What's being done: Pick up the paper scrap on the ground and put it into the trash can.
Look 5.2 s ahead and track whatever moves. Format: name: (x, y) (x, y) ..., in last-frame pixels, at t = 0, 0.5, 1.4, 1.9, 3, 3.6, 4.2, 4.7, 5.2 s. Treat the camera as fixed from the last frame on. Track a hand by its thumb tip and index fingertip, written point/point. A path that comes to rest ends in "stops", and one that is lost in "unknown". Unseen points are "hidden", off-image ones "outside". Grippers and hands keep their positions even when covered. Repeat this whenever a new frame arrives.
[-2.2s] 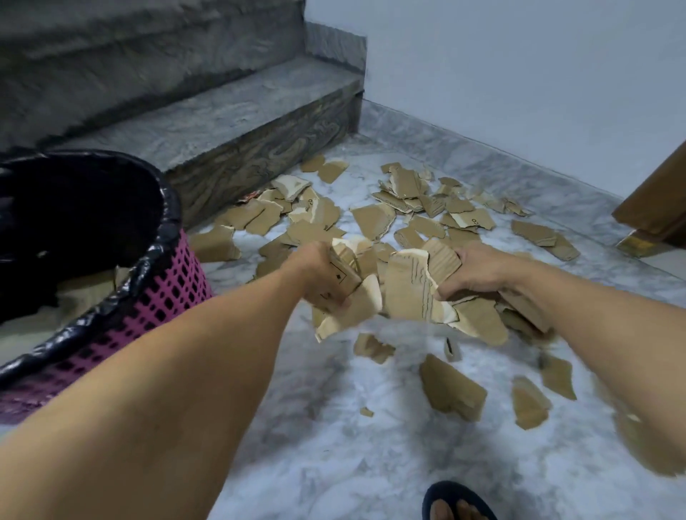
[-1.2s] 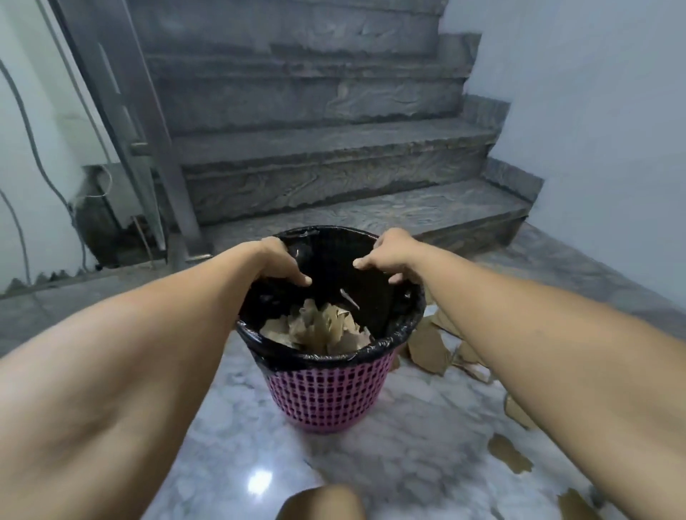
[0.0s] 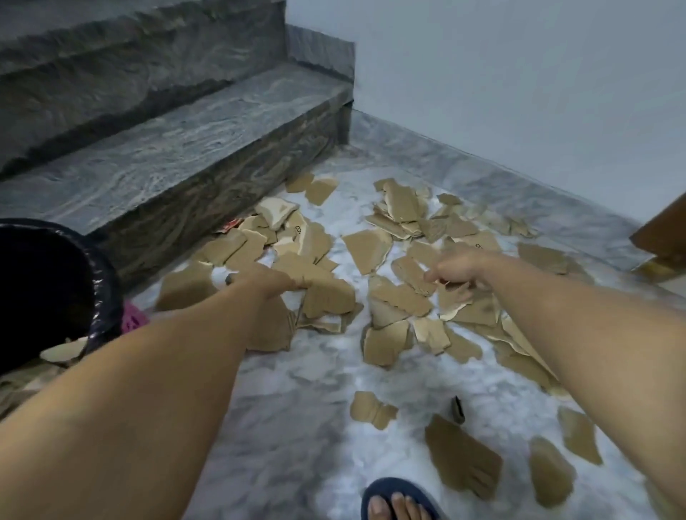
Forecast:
pink trash basket with black liner: (54, 300) (54, 300) (54, 300) (54, 300) (54, 300) (54, 300) (70, 383) (55, 378) outside
bunch of brown cardboard scraps: (370, 300) (371, 309) (393, 304) (385, 298) (370, 257) (105, 187) outside stops
right hand: (422, 283)/(436, 273) (427, 297)/(468, 293) (428, 304)/(502, 309) (409, 278)/(458, 302) (412, 265)/(434, 265) (178, 177)/(244, 176) outside/(52, 255) (48, 325)/(73, 272) outside

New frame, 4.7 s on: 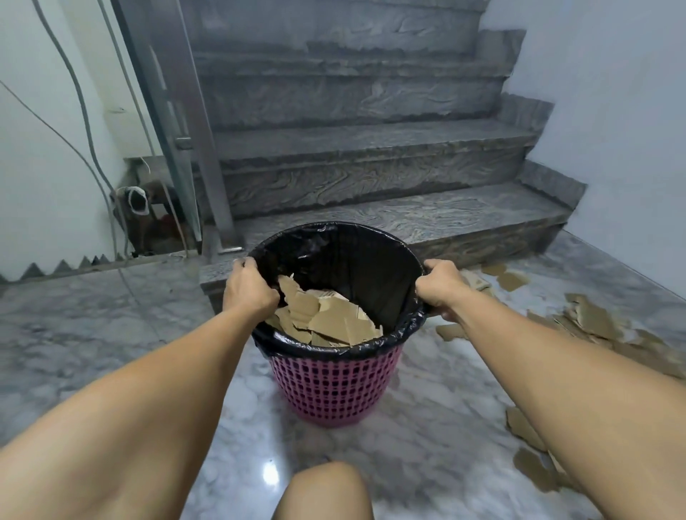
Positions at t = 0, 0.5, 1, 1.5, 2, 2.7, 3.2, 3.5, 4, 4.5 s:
pink trash basket with black liner: (334, 319) (297, 311) (291, 321) stops
bunch of broad cardboard scraps: hidden hidden hidden (471, 303) (471, 303) (469, 312) (476, 310) (479, 312) (462, 322) (468, 325)
left hand: (266, 294)/(254, 268) (255, 285)/(216, 268) (376, 253)/(361, 259) (458, 288)/(445, 285) (422, 320)/(408, 309) (422, 323)/(388, 289) (445, 294)/(430, 292) (443, 289)/(420, 281) (450, 307)/(421, 285) (465, 306)/(447, 299)
right hand: (417, 286)/(412, 267) (358, 288)/(366, 266) (440, 267)/(452, 277) (543, 285)/(554, 293) (538, 343)/(545, 326) (529, 337)/(527, 317) (531, 325)/(541, 318) (510, 309)/(515, 313) (477, 318)/(500, 316) (486, 316)/(500, 312)

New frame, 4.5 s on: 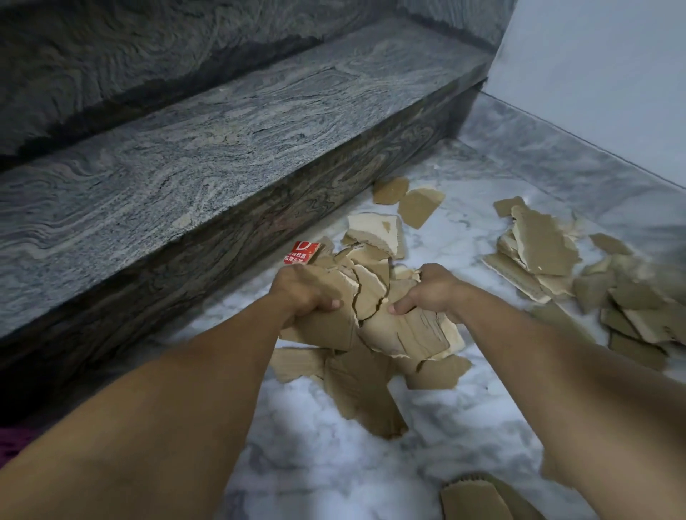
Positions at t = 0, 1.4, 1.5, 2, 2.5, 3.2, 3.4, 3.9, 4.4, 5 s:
bunch of broad cardboard scraps: (367, 311) outside outside outside outside hidden hidden hidden hidden hidden
bunch of brown, white and red cardboard scraps: hidden hidden hidden (354, 275) (354, 275) (356, 258) (359, 262) (359, 294) (365, 358) (362, 384)

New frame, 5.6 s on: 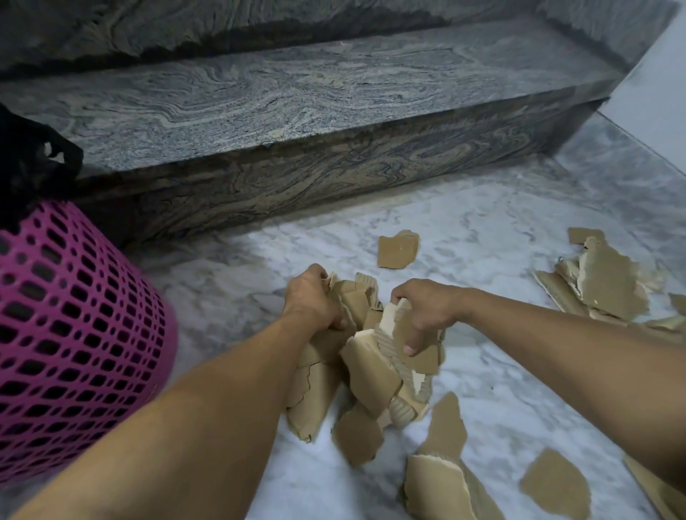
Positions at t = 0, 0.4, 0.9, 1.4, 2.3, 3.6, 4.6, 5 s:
bunch of brown, white and red cardboard scraps: (372, 338) (381, 284) (384, 281) (388, 279) outside outside hidden hidden
left hand: (347, 320)/(327, 278) (345, 280)/(335, 253) (349, 288)/(366, 238) (350, 282)/(346, 253) outside (326, 471)/(307, 379) outside/(438, 478) outside/(438, 468)
right hand: (403, 350)/(391, 304) (410, 276)/(416, 235) (407, 274)/(406, 240) (434, 279)/(429, 261) outside outside/(497, 481) outside/(540, 469) outside

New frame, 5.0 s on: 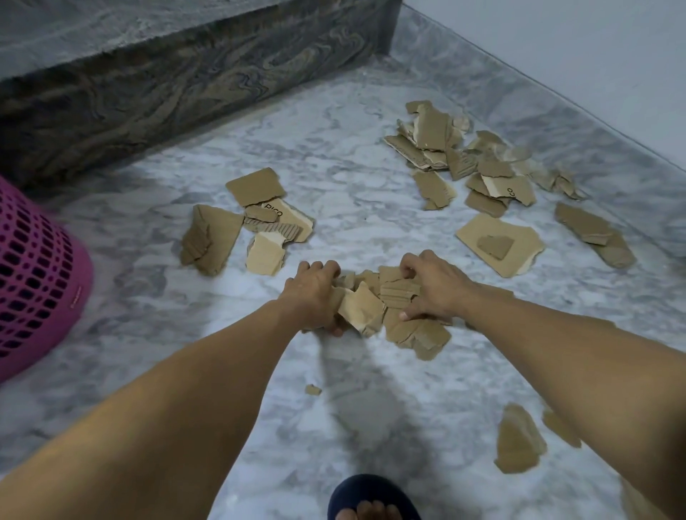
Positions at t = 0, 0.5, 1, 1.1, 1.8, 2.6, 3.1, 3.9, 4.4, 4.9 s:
handful of small cardboard scraps: (348, 306) (357, 307) (348, 305) (347, 301) (343, 303) (312, 288) (265, 258) (230, 245) (177, 201) outside
handful of corrugated cardboard scraps: (407, 309) (411, 305) (414, 307) (417, 305) (405, 321) (376, 291) (354, 255) (285, 237) (284, 180) outside
left hand: (345, 333)/(336, 275) (371, 318)/(327, 272) (350, 320)/(330, 282) (346, 314)/(332, 289) (336, 313)/(323, 283) (305, 289)/(297, 263) (264, 257)/(257, 237) (243, 245)/(202, 235) (177, 206)/(146, 193) outside
right hand: (398, 319)/(405, 277) (397, 343)/(423, 263) (403, 335)/(410, 273) (406, 332)/(411, 268) (394, 319)/(412, 309) (376, 305)/(368, 251) (337, 265)/(340, 230) (261, 245)/(290, 218) (245, 192)/(274, 165) outside

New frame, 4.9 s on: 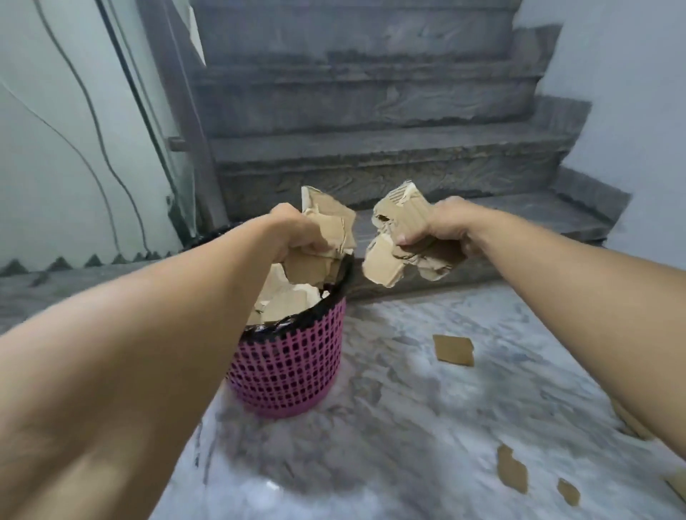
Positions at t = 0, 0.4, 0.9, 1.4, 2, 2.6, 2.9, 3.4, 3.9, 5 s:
pink trash basket with black liner: (284, 332) (284, 332) (294, 312) (383, 298) (381, 277) (381, 277) hidden hidden hidden hidden
handful of small cardboard scraps: (324, 236) (359, 276) (359, 276) (359, 276) (359, 276) hidden hidden hidden hidden hidden
handful of corrugated cardboard scraps: (407, 238) (402, 278) (402, 278) (402, 278) (402, 278) hidden hidden hidden hidden hidden
left hand: (330, 250)/(308, 234) (237, 277)/(205, 268) (262, 288)/(193, 270) (379, 316)/(305, 255) (586, 339)/(534, 279) outside outside outside outside outside
right hand: (398, 250)/(408, 238) (287, 255)/(322, 243) (369, 273)/(379, 262) (452, 272)/(466, 259) (625, 347)/(646, 364) outside outside unknown

